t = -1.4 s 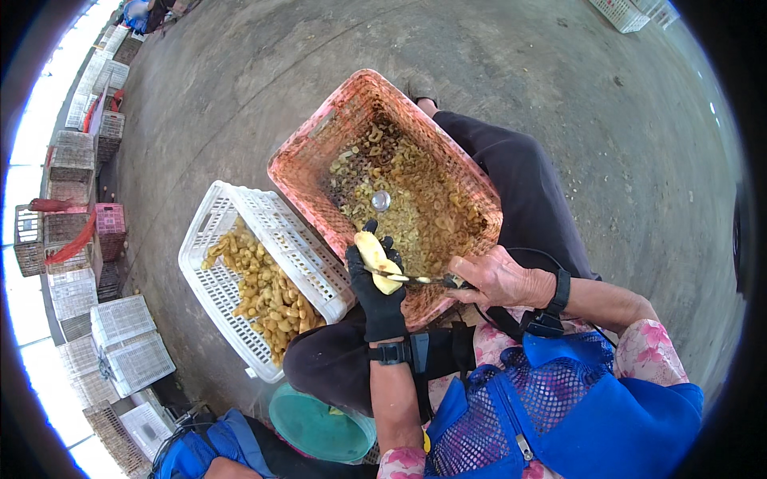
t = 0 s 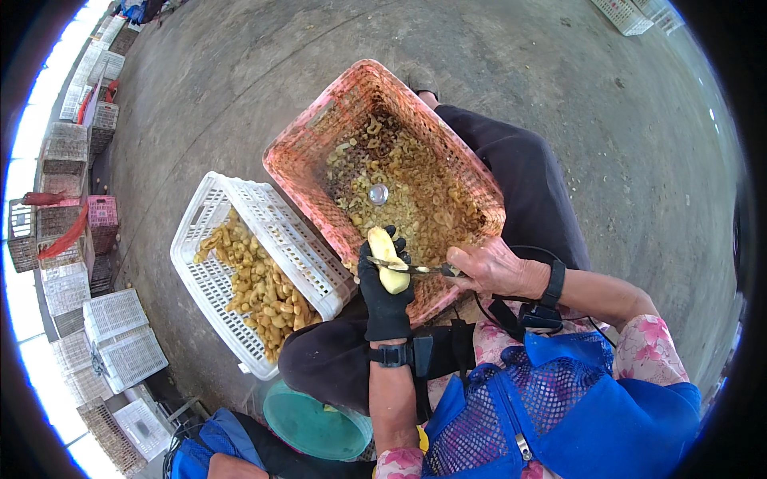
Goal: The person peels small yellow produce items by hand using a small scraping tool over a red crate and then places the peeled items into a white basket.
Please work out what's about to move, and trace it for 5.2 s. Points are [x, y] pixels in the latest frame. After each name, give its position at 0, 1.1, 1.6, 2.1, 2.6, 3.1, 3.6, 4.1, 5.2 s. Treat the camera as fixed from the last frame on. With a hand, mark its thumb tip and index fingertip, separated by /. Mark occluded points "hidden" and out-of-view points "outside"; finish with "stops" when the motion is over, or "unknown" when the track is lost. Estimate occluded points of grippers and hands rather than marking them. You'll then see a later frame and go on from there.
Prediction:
pale yellow ginger piece: [388, 260] [405, 234] [425, 224] [423, 223] [439, 222] [427, 234] [418, 242] [416, 245] [405, 242]
curved knife with black handle: [418, 269] [426, 237] [443, 243] [444, 250] [455, 233] [443, 235] [442, 252] [438, 216] [432, 233]
left hand: [373, 245]/[384, 228] [429, 258]/[393, 210] [454, 257]/[419, 205] [443, 246]/[418, 209] [450, 240]/[436, 206] [452, 254]/[430, 222] [443, 248]/[427, 231] [440, 251]/[424, 228] [428, 255]/[398, 229]
right hand: [455, 274]/[463, 256] [448, 258]/[449, 240] [475, 255]/[476, 236] [489, 257]/[493, 238] [483, 245]/[488, 230] [473, 257]/[479, 244] [475, 261]/[484, 242] [466, 230]/[476, 216] [464, 252]/[476, 232]

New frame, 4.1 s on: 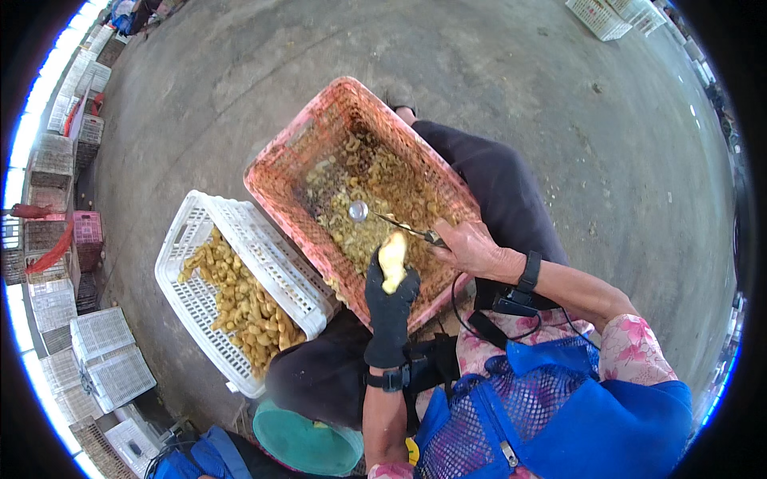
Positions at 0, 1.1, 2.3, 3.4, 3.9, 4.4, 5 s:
pale yellow ginger piece: [393, 261] [382, 258] [387, 257] [397, 257] [381, 261] [374, 282] [364, 288]
curved knife with black handle: [415, 231] [407, 248] [407, 238] [412, 250] [417, 228] [402, 294] [396, 292]
left hand: [417, 266]/[401, 244] [404, 270]/[375, 245] [410, 268]/[386, 245] [412, 271]/[395, 251] [402, 273]/[376, 252] [396, 290]/[371, 281] [384, 289]/[364, 290]
right hand: [442, 244]/[452, 230] [439, 266]/[451, 246] [433, 263]/[440, 251] [445, 259]/[455, 245] [442, 252]/[451, 238] [433, 299]/[445, 285] [433, 297]/[438, 283]

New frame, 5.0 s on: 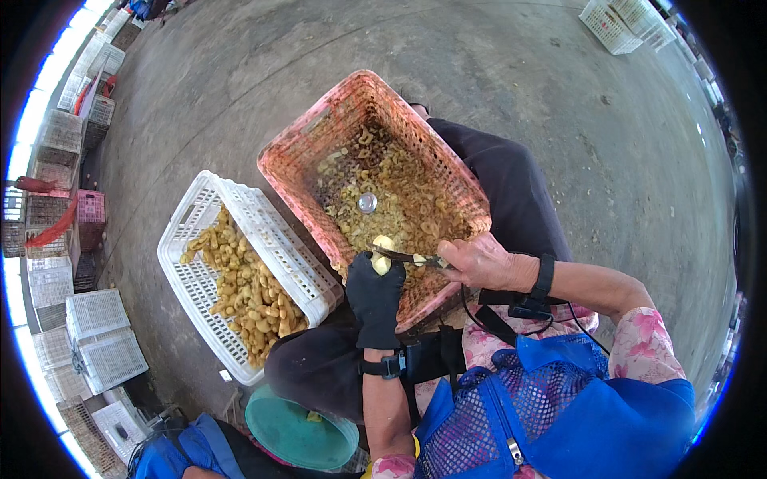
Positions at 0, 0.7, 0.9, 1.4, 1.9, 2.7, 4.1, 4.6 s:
pale yellow ginger piece: [382, 255] [394, 245] [397, 239] [411, 228] [407, 227] [408, 252] [412, 233] [409, 237]
curved knife with black handle: [415, 259] [414, 234] [429, 221] [434, 228] [422, 230] [438, 224] [439, 227] [440, 244]
left hand: [402, 256]/[382, 257] [412, 249]/[399, 251] [414, 246]/[409, 240] [417, 239]/[420, 227] [404, 235]/[416, 225] [407, 252]/[416, 233] [433, 238]/[416, 226] [431, 243]/[415, 238]
right hand: [451, 265]/[456, 249] [436, 250]/[441, 246] [452, 244]/[455, 250] [462, 253]/[469, 243] [451, 251]/[453, 247] [468, 247]/[472, 234] [474, 245]/[478, 224] [476, 255]/[486, 237]

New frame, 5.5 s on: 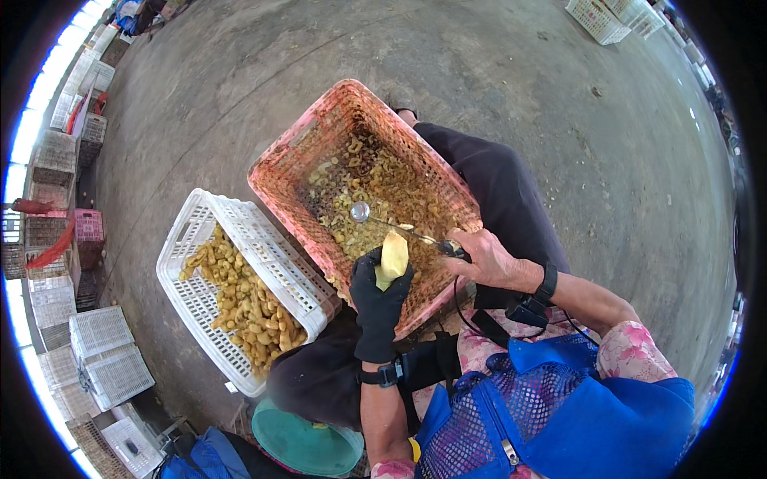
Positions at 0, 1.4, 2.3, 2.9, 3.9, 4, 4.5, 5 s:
pale yellow ginger piece: [392, 257] [397, 254] [372, 252] [391, 256] [389, 249] [388, 249] [392, 250] [358, 263]
curved knife with black handle: [416, 236] [397, 196] [410, 247] [416, 227] [429, 250] [429, 247] [422, 225] [411, 223]
left hand: [412, 264]/[393, 252] [414, 263]/[388, 236] [386, 251]/[370, 244] [407, 255]/[391, 246] [397, 257]/[381, 240] [395, 256]/[380, 240] [401, 262]/[385, 241] [339, 258]/[377, 240]
right hand: [450, 258]/[463, 243] [419, 243]/[415, 232] [437, 260]/[441, 243] [448, 242]/[450, 232] [462, 261]/[469, 245] [462, 260]/[469, 243] [449, 241]/[456, 230] [438, 251]/[444, 229]

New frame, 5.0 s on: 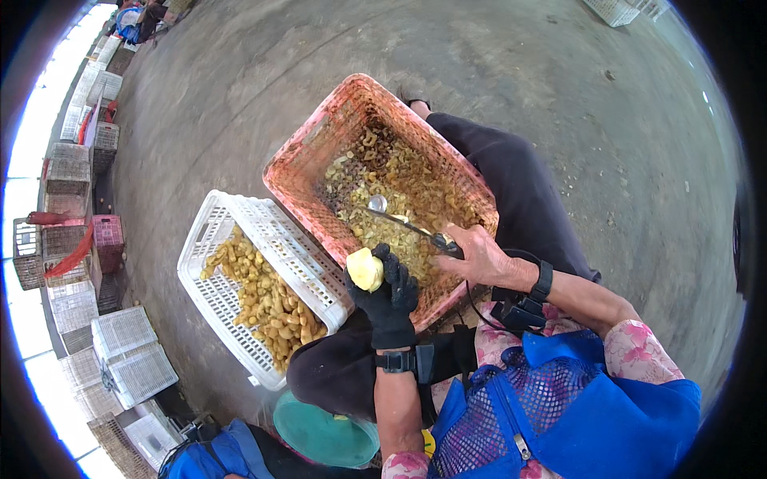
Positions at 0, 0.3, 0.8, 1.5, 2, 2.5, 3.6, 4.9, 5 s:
pale yellow ginger piece: [366, 269] [369, 266] [366, 267] [405, 267] [420, 261] [400, 252] [412, 248] [427, 251] [426, 251]
curved knife with black handle: [416, 229] [401, 266] [400, 224] [385, 220] [406, 212] [438, 237] [431, 241] [444, 255] [443, 256]
left hand: [347, 265]/[383, 247] [361, 260]/[389, 240] [349, 261]/[387, 245] [416, 266]/[417, 248] [440, 266]/[423, 250] [427, 257]/[419, 242] [412, 244]/[429, 236] [453, 265]/[449, 257] [452, 266]/[449, 258]
right hand: [442, 256]/[448, 234] [434, 278]/[437, 253] [431, 245]/[436, 224] [411, 252]/[405, 246] [432, 239]/[433, 239] [468, 261]/[474, 242] [475, 241]/[478, 225] [476, 259]/[484, 242] [476, 259]/[482, 242]

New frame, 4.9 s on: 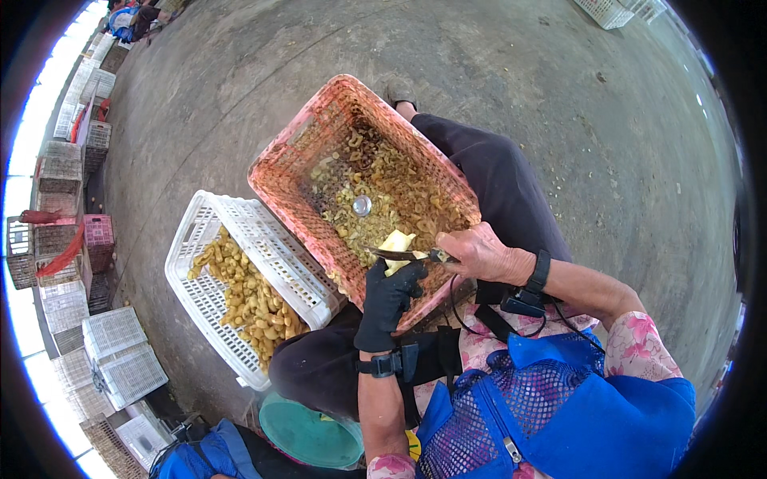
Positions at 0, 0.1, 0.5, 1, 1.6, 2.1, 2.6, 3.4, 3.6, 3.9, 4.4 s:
pale yellow ginger piece: [397, 250] [396, 251] [393, 252] [388, 254] [400, 246] [391, 249] [390, 244] [394, 250] [390, 247] [388, 241] [377, 248]
curved knife with black handle: [415, 255] [414, 255] [408, 258] [415, 203] [419, 191] [403, 249] [416, 200] [422, 233] [420, 238] [417, 235] [418, 201]
left hand: [423, 265]/[419, 257] [422, 266]/[420, 258] [415, 267]/[415, 263] [412, 270]/[412, 256] [418, 263]/[413, 237] [406, 262]/[408, 248] [405, 263]/[401, 236] [381, 249]/[409, 227] [377, 245]/[403, 227] [373, 242]/[402, 231] [358, 247]/[395, 224]
right hand: [448, 259]/[457, 242] [449, 259]/[455, 242] [449, 255]/[448, 240] [429, 232]/[440, 226] [431, 222]/[442, 209] [440, 263]/[441, 251] [440, 236]/[448, 228] [451, 253]/[452, 231] [453, 254]/[457, 237] [452, 250]/[458, 234] [441, 230]/[447, 221]

